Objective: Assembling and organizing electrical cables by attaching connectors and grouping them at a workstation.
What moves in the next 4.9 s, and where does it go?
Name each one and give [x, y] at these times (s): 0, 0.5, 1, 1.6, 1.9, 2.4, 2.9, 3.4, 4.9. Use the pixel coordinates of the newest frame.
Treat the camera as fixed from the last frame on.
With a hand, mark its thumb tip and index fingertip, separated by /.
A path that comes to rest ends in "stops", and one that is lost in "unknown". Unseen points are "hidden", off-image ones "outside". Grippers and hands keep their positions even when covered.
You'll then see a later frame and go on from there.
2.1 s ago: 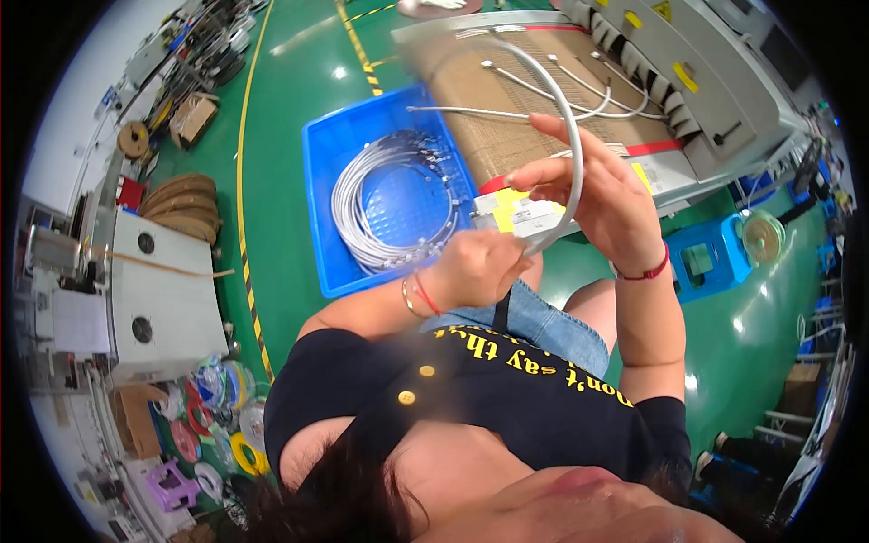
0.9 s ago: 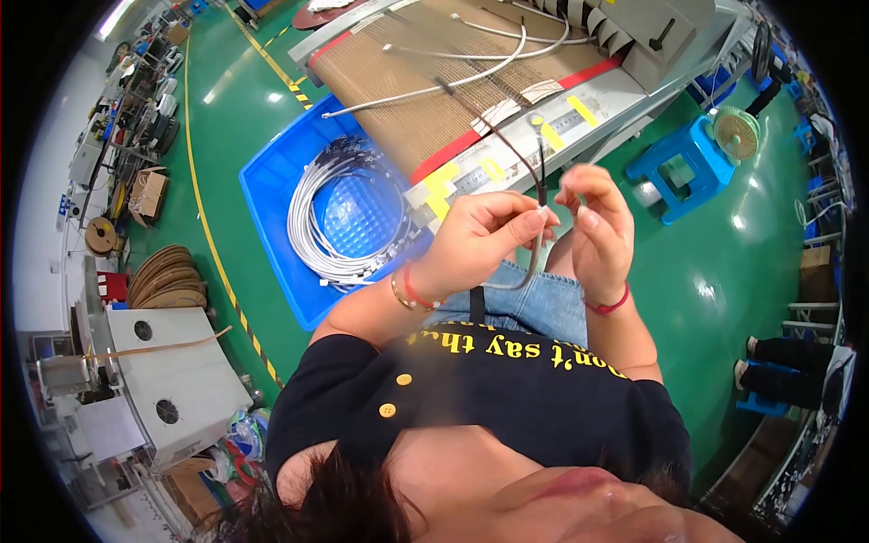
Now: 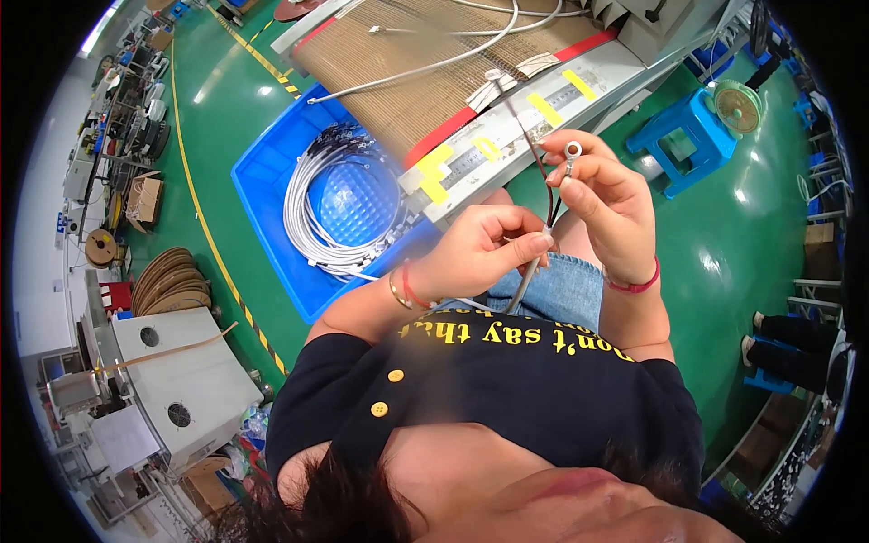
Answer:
left hand: [543, 240]/[549, 248] [539, 241]/[549, 248] [540, 248]/[552, 251] [540, 252]/[551, 257] [540, 253]/[551, 258] [545, 270]/[550, 277] [546, 295]/[546, 295] stops
right hand: [566, 185]/[562, 184] [568, 190]/[568, 185] [567, 187]/[563, 182] [572, 184]/[561, 178] [577, 182]/[560, 180] [566, 152]/[530, 172] [579, 140]/[550, 151] [584, 145]/[560, 156] [594, 142]/[558, 155]

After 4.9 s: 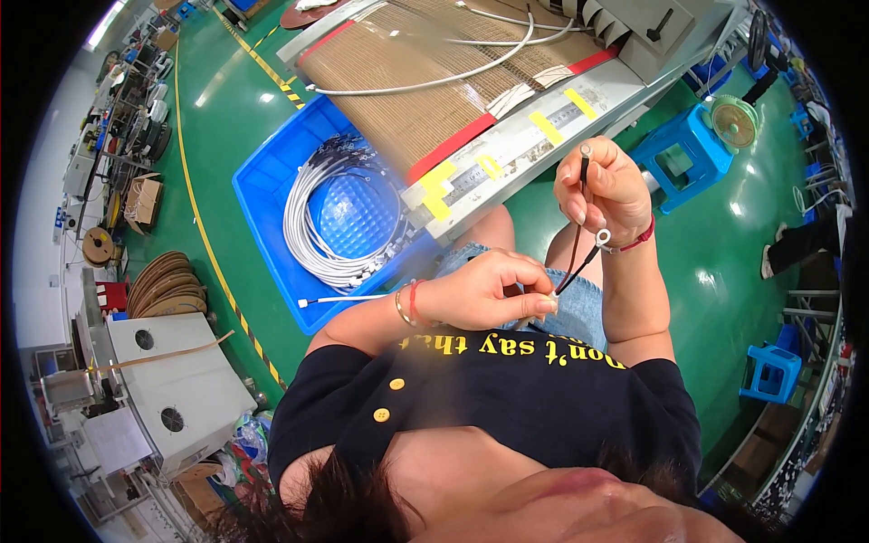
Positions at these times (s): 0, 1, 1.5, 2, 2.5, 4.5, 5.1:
white cable with ring terminals: [516, 315] [482, 301] [462, 308] [469, 312] [474, 321] stops
left hand: [547, 309]/[542, 310] [533, 206]/[538, 214] [491, 240]/[509, 220] [503, 252]/[511, 253] [520, 269]/[523, 272] unknown
right hand: [598, 164]/[564, 176] [502, 295]/[490, 284] [488, 282]/[480, 284] [488, 314]/[482, 307] [546, 200]/[539, 195] [537, 211]/[543, 207] [537, 211]/[542, 209]

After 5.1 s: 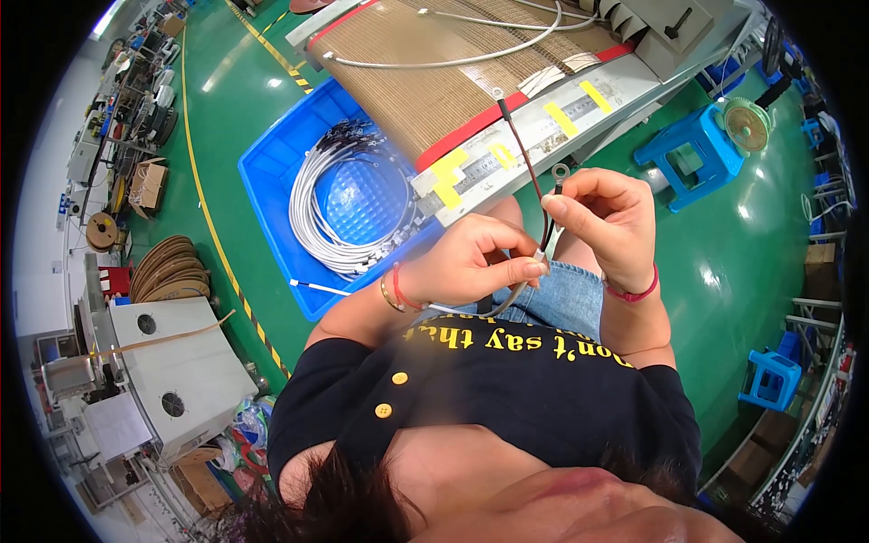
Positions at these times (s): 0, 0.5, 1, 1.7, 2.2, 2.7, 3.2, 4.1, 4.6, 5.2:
white cable with ring terminals: [483, 315] [484, 315] [484, 316] [471, 283] [463, 257] [446, 145] [466, 85] [467, 93] [468, 91] [458, 87]
left hand: [536, 270]/[537, 272] [536, 270]/[534, 273] [535, 270]/[534, 273] [523, 189]/[528, 193] [449, 298]/[464, 274] [366, 227]/[374, 232] [427, 103]/[422, 103] [434, 108]/[428, 105] [436, 106]/[431, 103] [440, 107]/[433, 101]
right hand: [553, 203]/[558, 202] [552, 203]/[557, 202] [554, 205]/[557, 199] [509, 289]/[499, 268] [481, 211]/[484, 221] [498, 41]/[495, 59] [530, 9]/[532, 26] [514, 19]/[517, 24] [506, 18]/[520, 26] [598, 84]/[595, 82]

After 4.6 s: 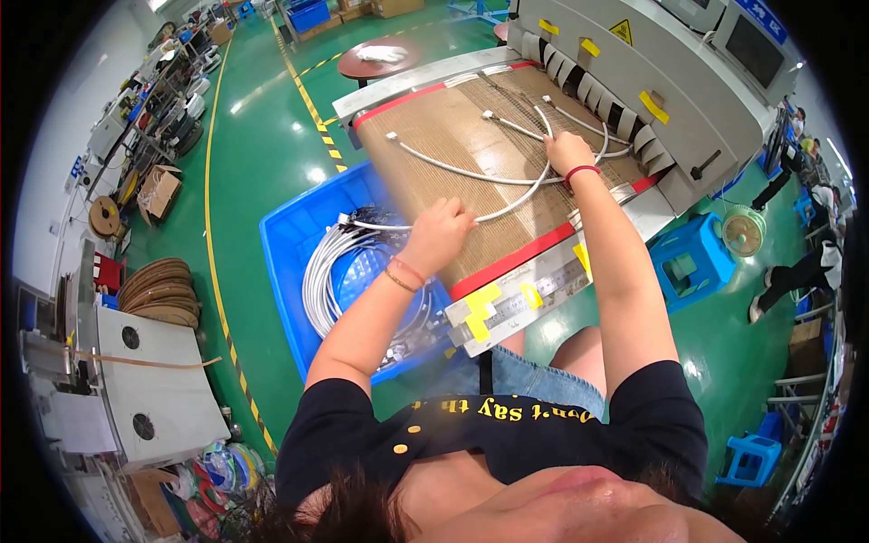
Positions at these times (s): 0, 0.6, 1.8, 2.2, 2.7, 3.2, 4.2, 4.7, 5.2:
right hand: [548, 138]/[557, 146] [623, 225]/[620, 220] [719, 352]/[714, 352] [767, 386]/[763, 386] [802, 340]/[798, 339] [808, 341]/[805, 341] [809, 234]/[807, 235] [789, 167]/[787, 166] [746, 113]/[744, 114]

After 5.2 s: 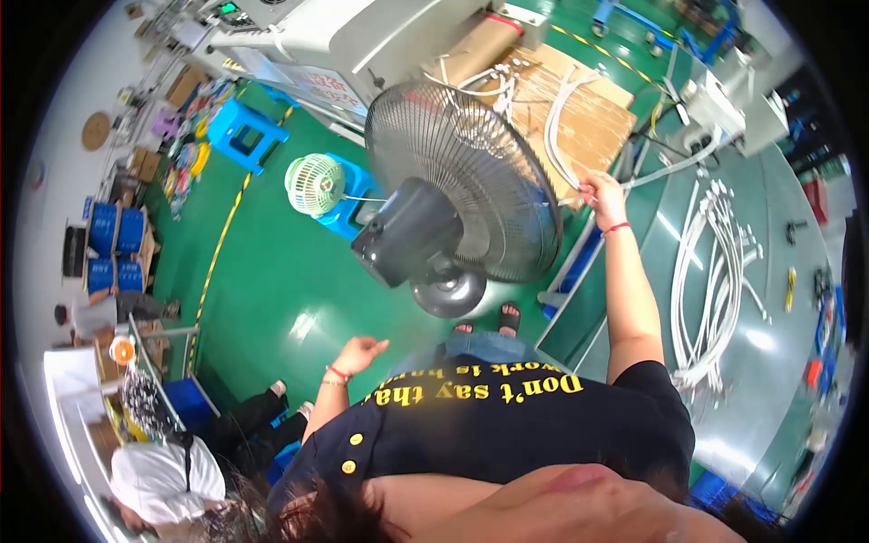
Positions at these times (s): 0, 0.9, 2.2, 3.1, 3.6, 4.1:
white cable with ring terminals: hidden [517, 75] [609, 5] [557, 125] hidden hidden
bunch of white cables: [553, 136] [553, 136] [553, 136] [553, 136] [580, 117] [692, 97]
left hand: [385, 343]/[378, 351] [411, 430]/[408, 435] [420, 391]/[417, 394] [424, 404]/[420, 405] [423, 397]/[420, 397] unknown
right hand: [590, 175]/[585, 173] [529, 77]/[530, 77] [622, 14]/[612, 6] [561, 129]/[567, 127] [564, 120]/[567, 127] [673, 83]/[659, 91]

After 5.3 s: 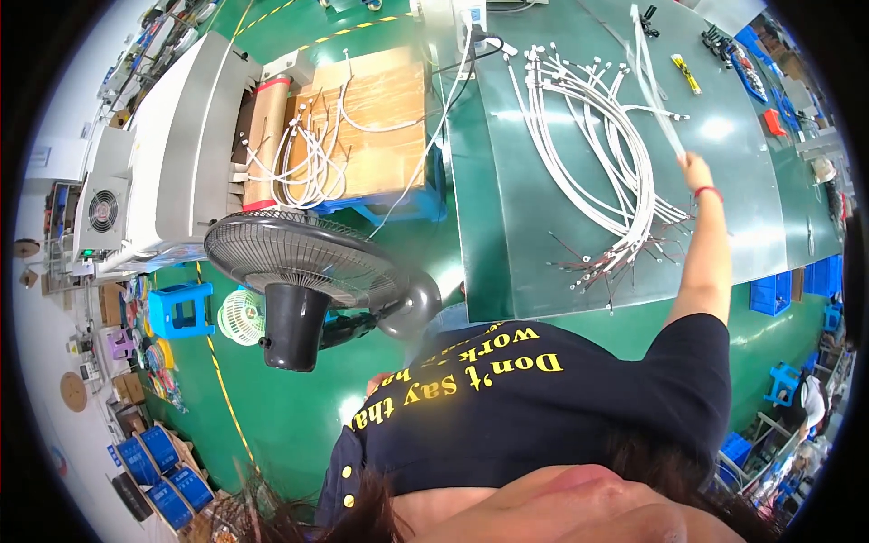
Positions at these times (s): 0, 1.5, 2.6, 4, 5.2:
white cable with ring terminals: [364, 128] [389, 109] [371, 146] stops
white cable with ring terminals: hidden hidden [290, 94] [399, 98] [406, 107]
left hand: [401, 372]/[401, 372] [433, 414]/[433, 414] [431, 406]/[432, 408] [444, 413]/[441, 407] [434, 406]/[437, 410]
right hand: [677, 155]/[681, 157] [398, 121]/[405, 118] [291, 92]/[290, 97] [388, 75]/[377, 76] [405, 119]/[403, 116]

